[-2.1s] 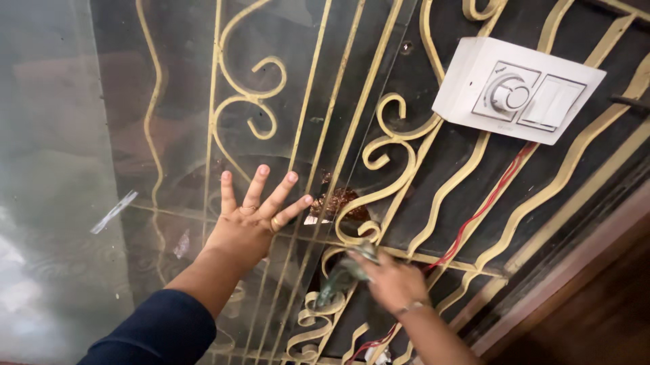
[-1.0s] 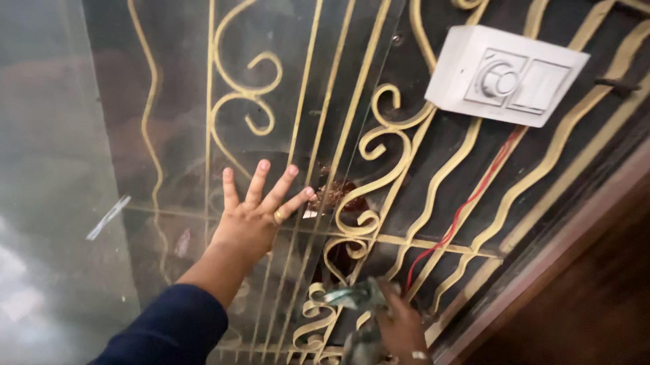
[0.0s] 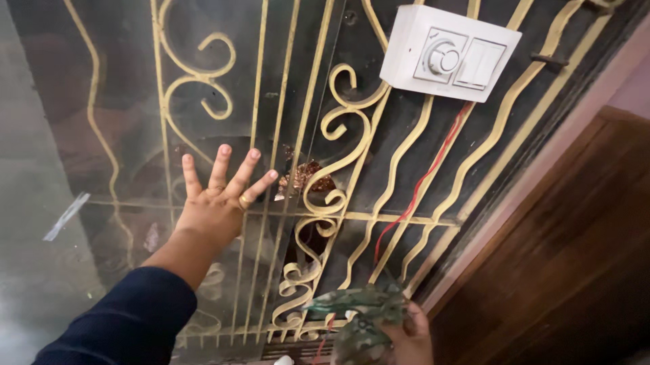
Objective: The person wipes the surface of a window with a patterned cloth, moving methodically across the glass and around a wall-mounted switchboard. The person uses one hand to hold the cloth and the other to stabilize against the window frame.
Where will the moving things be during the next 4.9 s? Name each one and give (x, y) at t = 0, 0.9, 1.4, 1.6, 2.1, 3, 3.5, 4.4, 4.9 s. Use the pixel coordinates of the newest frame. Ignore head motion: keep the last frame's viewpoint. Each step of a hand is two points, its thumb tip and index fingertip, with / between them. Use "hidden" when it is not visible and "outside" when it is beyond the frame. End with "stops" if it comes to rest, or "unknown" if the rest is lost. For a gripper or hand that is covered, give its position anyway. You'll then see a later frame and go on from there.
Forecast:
green patterned cloth: (364, 319) (325, 267) (322, 247) (320, 218) (317, 210) (307, 214) (307, 205) (309, 210) (301, 212)
left hand: (231, 205)/(274, 172) (339, 283)/(295, 256) (327, 262)/(297, 245) (320, 229)/(296, 220) (320, 213)/(301, 199) (306, 220)/(290, 206) (305, 212)/(294, 203) (303, 216)/(286, 207) (305, 216)/(285, 218)
right hand: (383, 321)/(394, 300) (360, 286)/(359, 257) (384, 133)/(402, 105) (390, 138)/(402, 113) (388, 134)/(397, 115) (388, 135)/(392, 115) (388, 131)/(391, 113) (384, 132)/(385, 108) (386, 131)/(387, 108)

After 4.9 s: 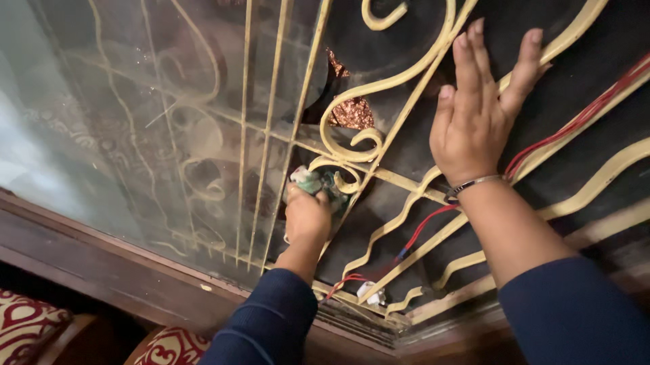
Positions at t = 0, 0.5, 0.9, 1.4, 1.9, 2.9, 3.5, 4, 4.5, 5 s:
green patterned cloth: (318, 187) (321, 190) (325, 202) (317, 183) (309, 178) (330, 206) (298, 203) (293, 210) (295, 213) (287, 239)
left hand: (321, 192)/(298, 189) (322, 196)/(301, 182) (327, 202)/(306, 204) (313, 184)/(290, 178) (316, 185)/(297, 175) (329, 225)/(313, 214) (321, 220)/(300, 193) (313, 232)/(313, 230) (313, 243)/(311, 242) (299, 248)/(306, 238)
right hand: (452, 85)/(460, 39) (452, 85)/(458, 40) (449, 85)/(453, 43) (455, 84)/(457, 38) (453, 85)/(456, 40) (452, 80)/(453, 35) (452, 76)/(453, 29) (451, 76)/(452, 28) (448, 75)/(453, 29) (447, 79)/(451, 37)

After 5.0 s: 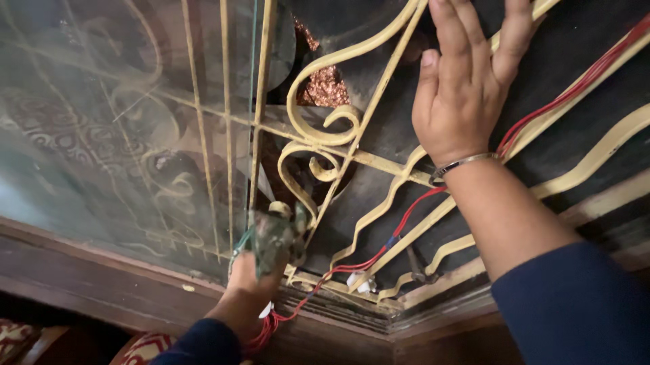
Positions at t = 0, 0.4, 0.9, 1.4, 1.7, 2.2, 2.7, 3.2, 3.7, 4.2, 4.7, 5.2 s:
green patterned cloth: (270, 236) (271, 224) (241, 269) (270, 204) (272, 199) (282, 183) (290, 205) (290, 191) (291, 184) (289, 161) (299, 184) (309, 200)
left hand: (284, 244)/(291, 233) (295, 244)/(289, 237) (260, 304)/(249, 280) (293, 227)/(288, 195) (284, 222)/(272, 192) (289, 210)/(280, 182) (289, 212)/(274, 198) (287, 198)/(260, 168) (279, 196)/(261, 168) (308, 167)/(266, 137) (289, 169)/(260, 154) (308, 186)/(290, 188)

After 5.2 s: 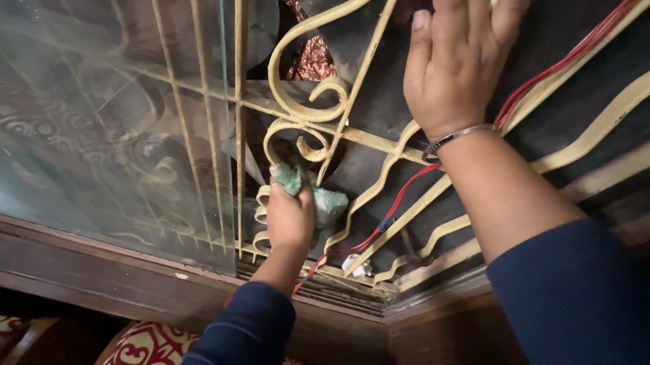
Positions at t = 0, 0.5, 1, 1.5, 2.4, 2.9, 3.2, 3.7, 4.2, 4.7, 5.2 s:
green patterned cloth: (308, 193) (310, 206) (307, 221) (289, 222) (268, 237) (306, 315) (353, 257) (526, 61) hidden hidden hidden
left hand: (306, 178)/(288, 181) (305, 197)/(295, 193) (297, 234)/(296, 206) (292, 225)/(295, 214) (282, 223)/(286, 202) (310, 341)/(288, 283) outside/(141, 253) unknown
right hand: (428, 24)/outside (427, 18)/outside (420, 27)/outside (421, 48)/outside (322, 302)/(321, 265) (305, 344)/(333, 277) (353, 300)/(408, 233) (460, 164)/outside unknown

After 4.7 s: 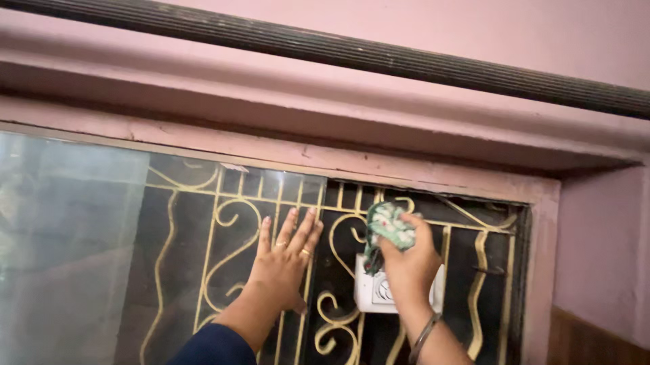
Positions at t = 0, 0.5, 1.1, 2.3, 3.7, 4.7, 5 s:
green patterned cloth: (388, 231) (363, 221) (361, 222) (354, 267) (335, 228) (337, 231) (333, 236)
left hand: (298, 314)/(316, 222) (285, 309)/(330, 219) (281, 314)/(327, 217) (280, 312)/(325, 217) (284, 312)/(322, 217) (282, 311)/(322, 218) (288, 313)/(323, 219)
right hand: (383, 237)/(403, 218) (350, 233)/(372, 214) (362, 245)/(364, 210) (350, 265)/(353, 250) (334, 213)/(350, 202) (349, 216)/(364, 204) (348, 219)/(357, 208)

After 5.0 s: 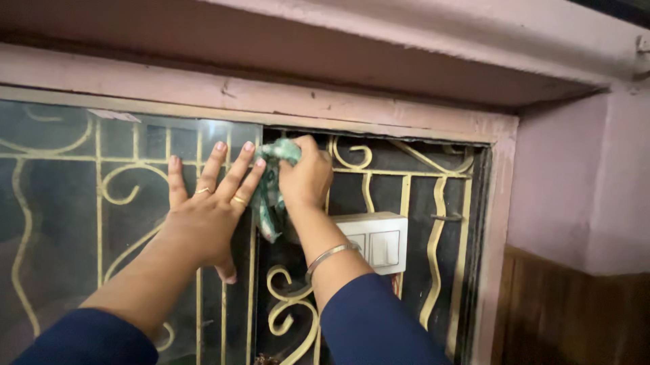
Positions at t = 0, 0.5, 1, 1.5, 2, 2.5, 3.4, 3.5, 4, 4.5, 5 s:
green patterned cloth: (272, 182) (301, 200) (327, 181) (307, 179) (297, 183) (303, 185) (329, 184) (323, 182) (331, 188) (363, 189) (419, 189)
left hand: (224, 284)/(260, 161) (262, 281)/(267, 159) (264, 270)/(260, 154) (267, 274)/(261, 159) (268, 277)/(264, 161) (269, 276)/(264, 161) (268, 275)/(264, 161) (269, 274)/(265, 161) (264, 275)/(264, 161) (265, 276)/(263, 163) (257, 277)/(257, 162)
right hand: (290, 161)/(300, 147) (320, 179)/(309, 164) (349, 166)/(349, 150) (326, 158)/(339, 143) (313, 155)/(328, 151) (329, 157)/(349, 146) (342, 152)/(353, 147) (341, 155)/(353, 150) (349, 165)/(358, 158) (371, 182)/(370, 158) (442, 177)/(445, 153)

